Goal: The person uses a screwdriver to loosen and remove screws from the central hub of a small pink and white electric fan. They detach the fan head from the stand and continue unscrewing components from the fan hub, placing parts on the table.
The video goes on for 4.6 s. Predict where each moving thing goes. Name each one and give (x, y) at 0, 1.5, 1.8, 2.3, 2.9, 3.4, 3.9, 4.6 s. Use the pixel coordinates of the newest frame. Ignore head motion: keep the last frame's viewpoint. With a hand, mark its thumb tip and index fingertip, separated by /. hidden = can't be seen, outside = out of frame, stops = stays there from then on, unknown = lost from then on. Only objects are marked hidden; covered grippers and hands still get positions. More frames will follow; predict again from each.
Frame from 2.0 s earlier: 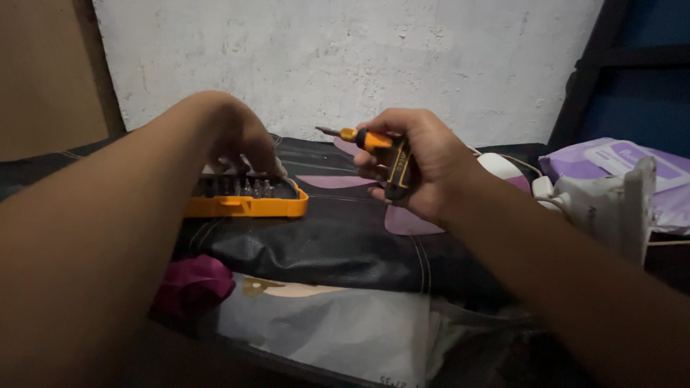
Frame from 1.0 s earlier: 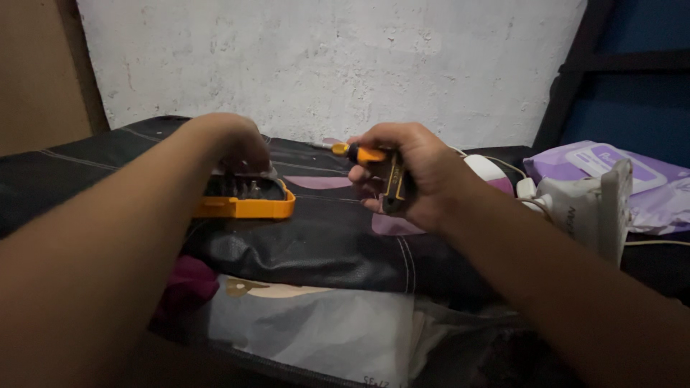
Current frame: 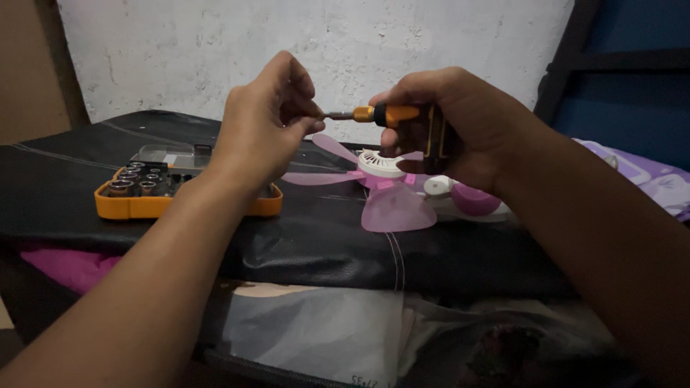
orange and black T-handle screwdriver: (414, 121) (380, 170) (359, 173) (357, 157) (314, 158) hidden hidden (330, 199)
small metal screwdriver bit: (331, 115) (314, 136) (286, 130) (275, 111) (167, 128) (245, 130) (273, 136) (264, 102)
left hand: (314, 117)/(306, 96) (242, 141)/(249, 130) (272, 128)/(267, 138) (272, 98)/(277, 121) (160, 114)/(157, 121) (242, 116)/(237, 119) (254, 170)/(244, 169) (194, 72)/(208, 79)
right hand: (391, 93)/(374, 105) (364, 138)/(358, 155) (345, 143)/(339, 156) (344, 124)/(359, 139) (317, 172)/(312, 155) (247, 134)/(250, 146) (274, 144)/(281, 153) (272, 111)/(275, 117)

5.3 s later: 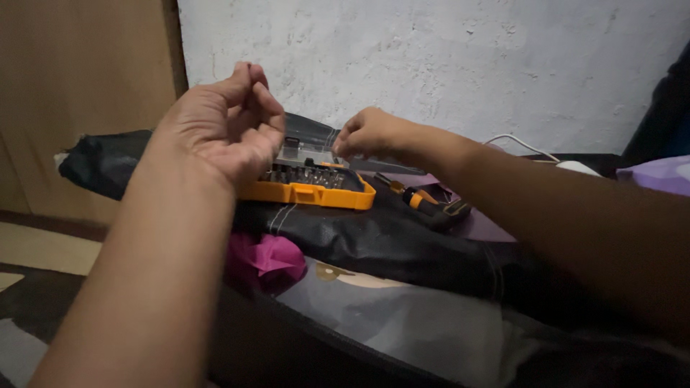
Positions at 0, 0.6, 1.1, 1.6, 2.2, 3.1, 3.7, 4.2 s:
small metal screwdriver bit: (334, 157) (324, 178) hidden hidden hidden hidden hidden hidden
small metal screwdriver bit: hidden hidden (294, 176) (292, 164) (302, 65) (325, 66) (317, 68) (315, 70)
tiny dark screw: hidden hidden hidden (210, 79) (279, 74) (308, 70) stops
left hand: (242, 64)/(247, 69) (229, 66)/(236, 71) (176, 80)/(186, 80) (200, 77)/(210, 85) (272, 64)/(281, 81) (300, 65)/(308, 75) (297, 60)/(305, 73) (299, 65)/(303, 74)
right hand: (336, 150)/(335, 150) (328, 174)/(323, 171) (299, 173)/(299, 172) (299, 154)/(307, 153) (310, 67)/(308, 69) (335, 46)/(334, 57) (331, 61)/(333, 51) (327, 65)/(328, 52)

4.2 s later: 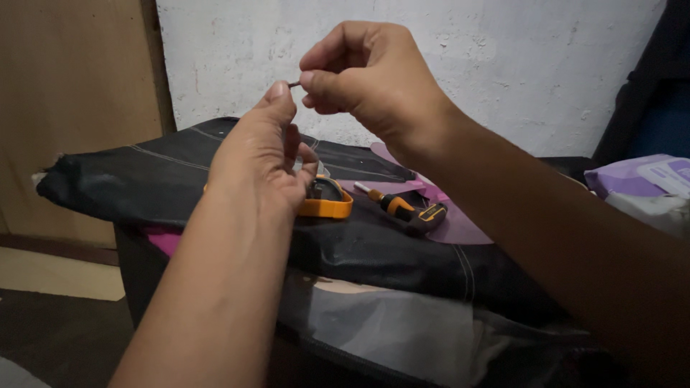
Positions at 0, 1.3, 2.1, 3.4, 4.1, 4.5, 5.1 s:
small metal screwdriver bit: (295, 84) (305, 75) (304, 82) (281, 155) (275, 178) (291, 158) (259, 172)
left hand: (282, 79)/(285, 87) (282, 73)/(288, 97) (287, 75)/(292, 101) (154, 88)/(169, 101) (177, 81)/(189, 101) (183, 81)/(198, 93) (198, 83)/(211, 95)
right hand: (306, 79)/(307, 67) (318, 80)/(320, 55) (317, 89)/(328, 69) (287, 147)/(285, 144) (274, 173)/(282, 174) (293, 154)/(291, 158) (263, 168)/(265, 166)

